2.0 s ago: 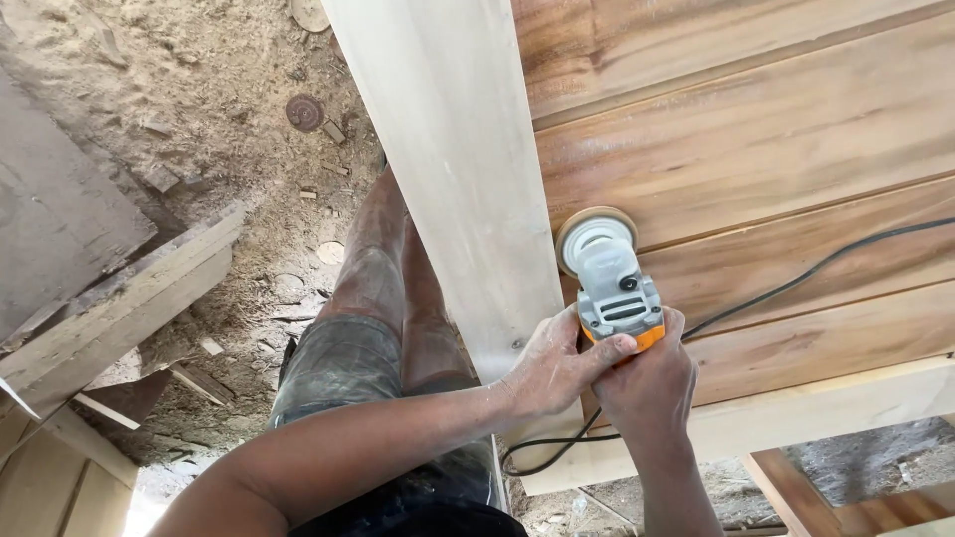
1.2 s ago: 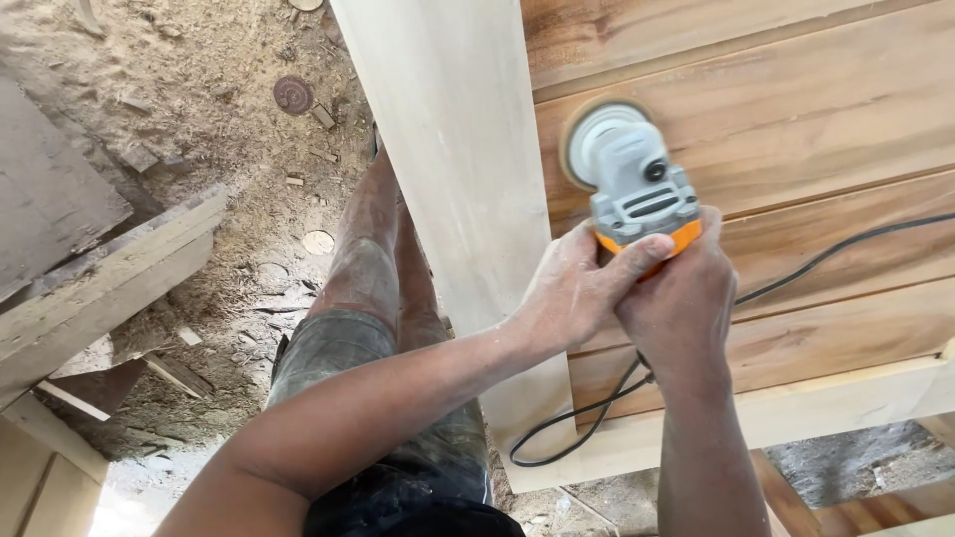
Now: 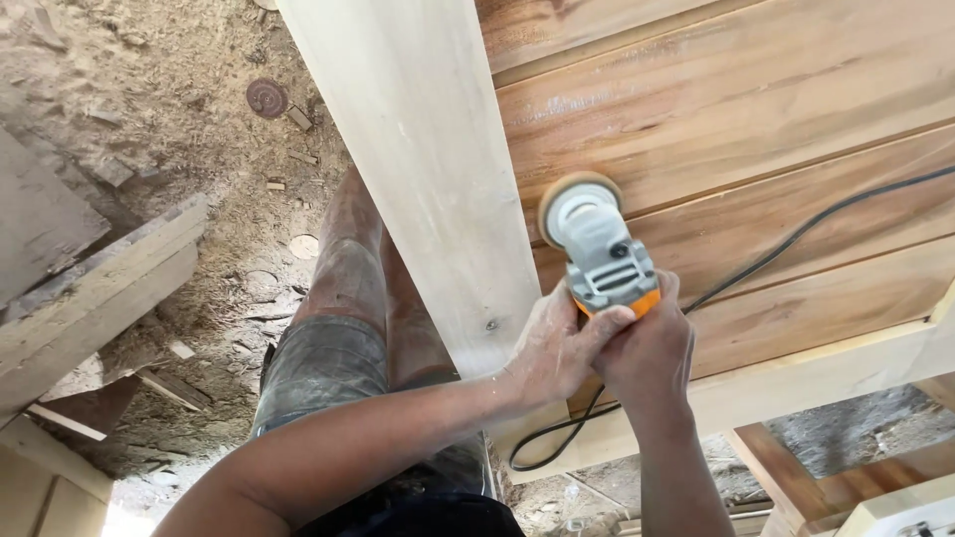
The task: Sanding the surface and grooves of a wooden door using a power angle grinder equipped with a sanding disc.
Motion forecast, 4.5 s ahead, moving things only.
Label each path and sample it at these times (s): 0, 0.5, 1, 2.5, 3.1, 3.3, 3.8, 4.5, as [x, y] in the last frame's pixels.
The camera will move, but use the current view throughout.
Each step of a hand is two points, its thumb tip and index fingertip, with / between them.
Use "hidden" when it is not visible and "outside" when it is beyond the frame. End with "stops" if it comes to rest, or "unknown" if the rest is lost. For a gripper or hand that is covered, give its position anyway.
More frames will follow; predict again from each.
grey and orange angle grinder: [609, 272] [656, 254] [613, 209] [632, 168] [606, 289] [618, 326] [601, 254] [586, 64]
left hand: [627, 309]/[610, 289] [674, 291]/[645, 273] [643, 239]/[633, 221] [644, 228]/[640, 220] [617, 324]/[617, 308] [630, 359]/[621, 340] [611, 293]/[608, 280] [595, 91]/[602, 111]
right hand: [583, 313]/[637, 281] [617, 289]/[674, 264] [596, 249]/[651, 218] [598, 217]/[663, 181] [582, 318]/[638, 289] [592, 349]/[640, 330] [568, 289]/[628, 262] [539, 128]/[622, 84]

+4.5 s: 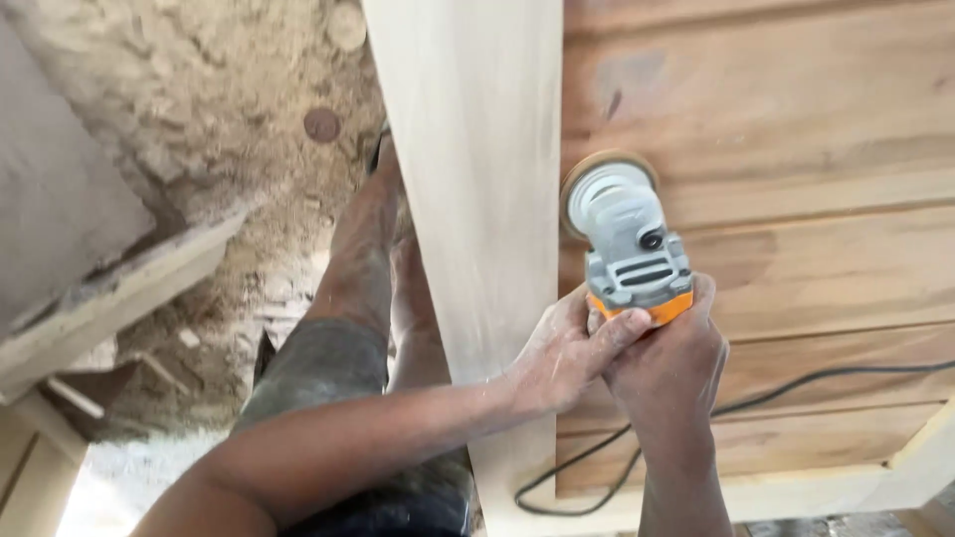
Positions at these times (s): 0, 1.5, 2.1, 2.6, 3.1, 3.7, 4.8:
grey and orange angle grinder: [637, 265] [671, 281] [669, 198] [681, 172] [789, 164] [640, 185] [681, 240]
left hand: [645, 314]/[642, 296] [683, 329]/[669, 311] [692, 247]/[677, 242] [701, 216]/[689, 218] [824, 206]/[776, 214] [682, 233]/[683, 236] [699, 294]/[688, 277]
right hand: [590, 301]/[663, 283] [622, 314]/[691, 298] [619, 241]/[700, 222] [627, 219]/[714, 190] [712, 205]/[785, 191] [644, 235]/[704, 200] [633, 286]/[710, 260]

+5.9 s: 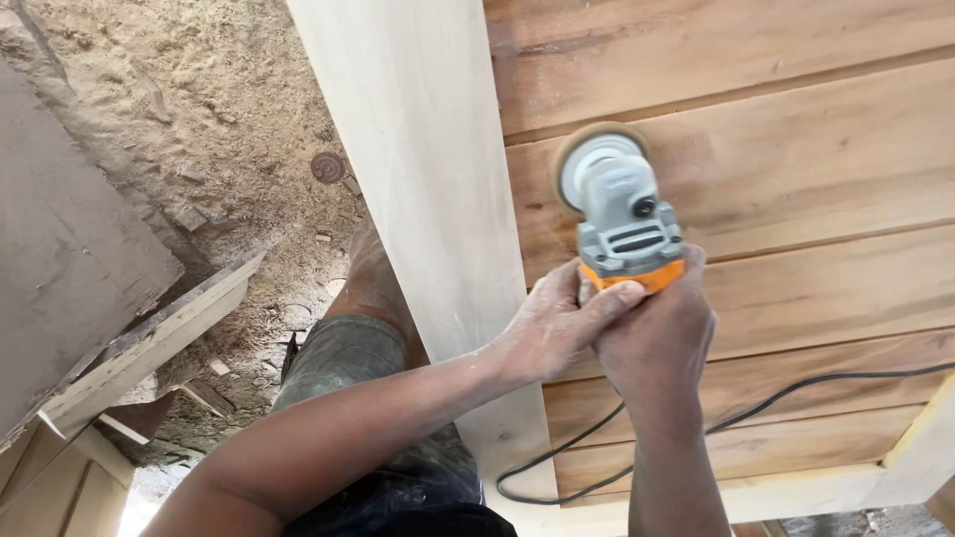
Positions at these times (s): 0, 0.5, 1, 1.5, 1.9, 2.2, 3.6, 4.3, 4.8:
grey and orange angle grinder: [630, 236] [593, 347] [757, 281] [397, 170] [261, 249] [343, 254] outside [580, 187] [596, 89]
left hand: [636, 293]/[635, 277] [615, 389]/[624, 365] [768, 336]/[750, 322] [417, 231]/[438, 229] [280, 287]/[306, 254] [374, 287]/[389, 256] [573, 5]/[571, 88] [582, 220]/[581, 241] [611, 131]/[598, 172]
right hand: [587, 273]/[656, 254] [587, 379]/[632, 346] [710, 313]/[774, 303] [390, 248]/[453, 189] [287, 317]/[332, 251] [375, 302]/[416, 255] [508, 61]/[614, 11] [534, 238]/[616, 208] [544, 152]/[635, 118]

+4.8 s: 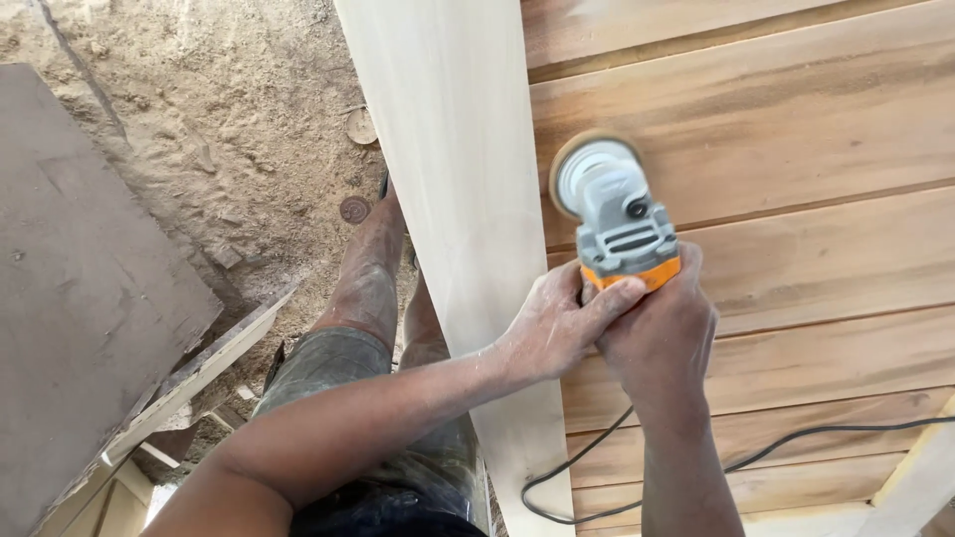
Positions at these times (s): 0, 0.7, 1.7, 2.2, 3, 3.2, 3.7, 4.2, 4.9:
grey and orange angle grinder: [625, 236] [736, 170] [683, 189] [662, 255] [664, 289] [725, 275] [673, 259] [623, 188] [624, 192]
left hand: [640, 283]/[625, 289] [754, 213]/[721, 232] [686, 242]/[665, 253] [686, 304]/[675, 296] [685, 337]/[677, 321] [746, 329]/[728, 318] [706, 303]/[705, 294] [603, 239]/[609, 230] [584, 227]/[594, 224]
right hand: [584, 278]/[654, 256] [669, 216]/[749, 197] [616, 239]/[694, 221] [627, 291]/[695, 271] [636, 326]/[701, 295] [677, 313]/[753, 291] [668, 293]/[724, 270] [646, 242]/[710, 201] [640, 261]/[694, 241]

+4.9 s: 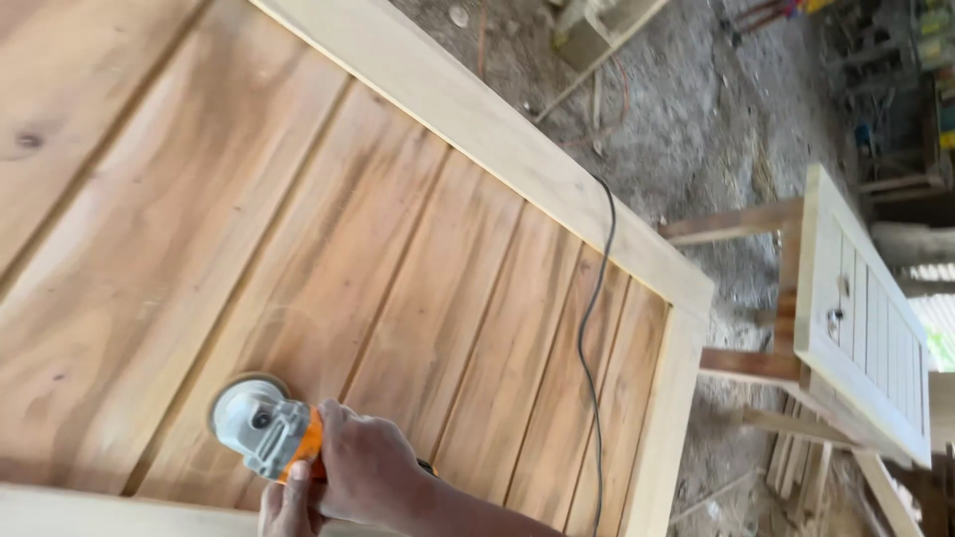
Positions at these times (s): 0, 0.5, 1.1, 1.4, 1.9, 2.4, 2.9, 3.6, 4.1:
grey and orange angle grinder: [278, 437] [216, 472] [55, 456] outside [149, 471] [141, 460] [48, 431] [167, 438] [204, 392]
left hand: [297, 465]/[317, 438] [217, 502]/[264, 480] [32, 507]/[129, 477] outside/[47, 454] [141, 515]/[212, 486] [143, 498]/[211, 471] [44, 462]/[127, 423] [154, 466]/[207, 433] [211, 426]/[257, 422]
right hand: [306, 480]/[326, 425] [231, 528]/[256, 453] [85, 515]/[112, 439] outside [175, 520]/[193, 452] [159, 512]/[182, 441] [88, 475]/[96, 404] [190, 478]/[209, 415] [211, 447]/[234, 387]

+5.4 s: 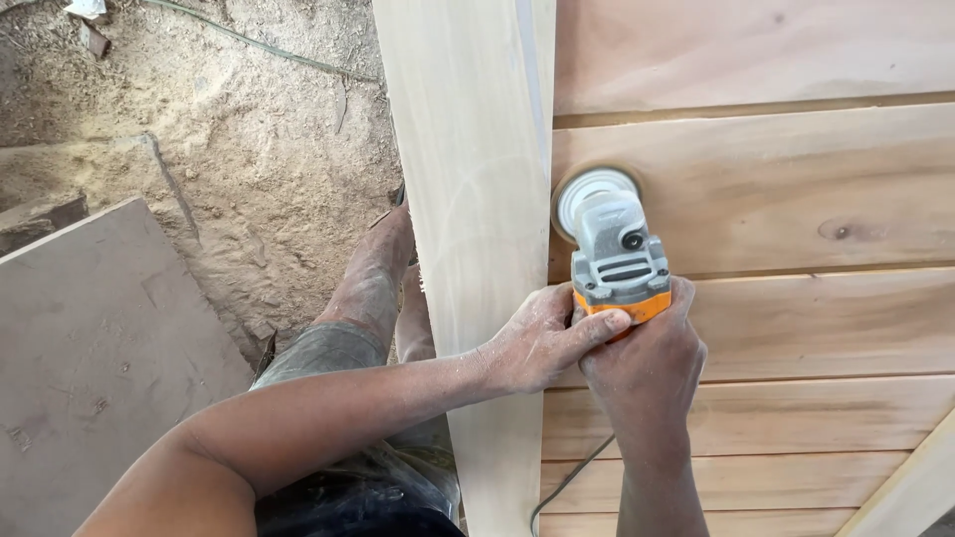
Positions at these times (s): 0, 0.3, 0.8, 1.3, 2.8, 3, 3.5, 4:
grey and orange angle grinder: [619, 265] [630, 198] [598, 329] [625, 295] outside outside [657, 157] [813, 47]
left hand: [624, 317]/[619, 315] [634, 255]/[624, 266] [606, 373]/[607, 359] [649, 350]/[647, 345] outside/[648, 30] outside/[649, 31] [669, 191]/[660, 213] [811, 114]/[743, 164]
right hand: [578, 309]/[646, 289] [580, 248]/[653, 228] [572, 355]/[633, 339] [597, 328]/[663, 315] outside outside [603, 211]/[676, 189] [719, 110]/[835, 93]

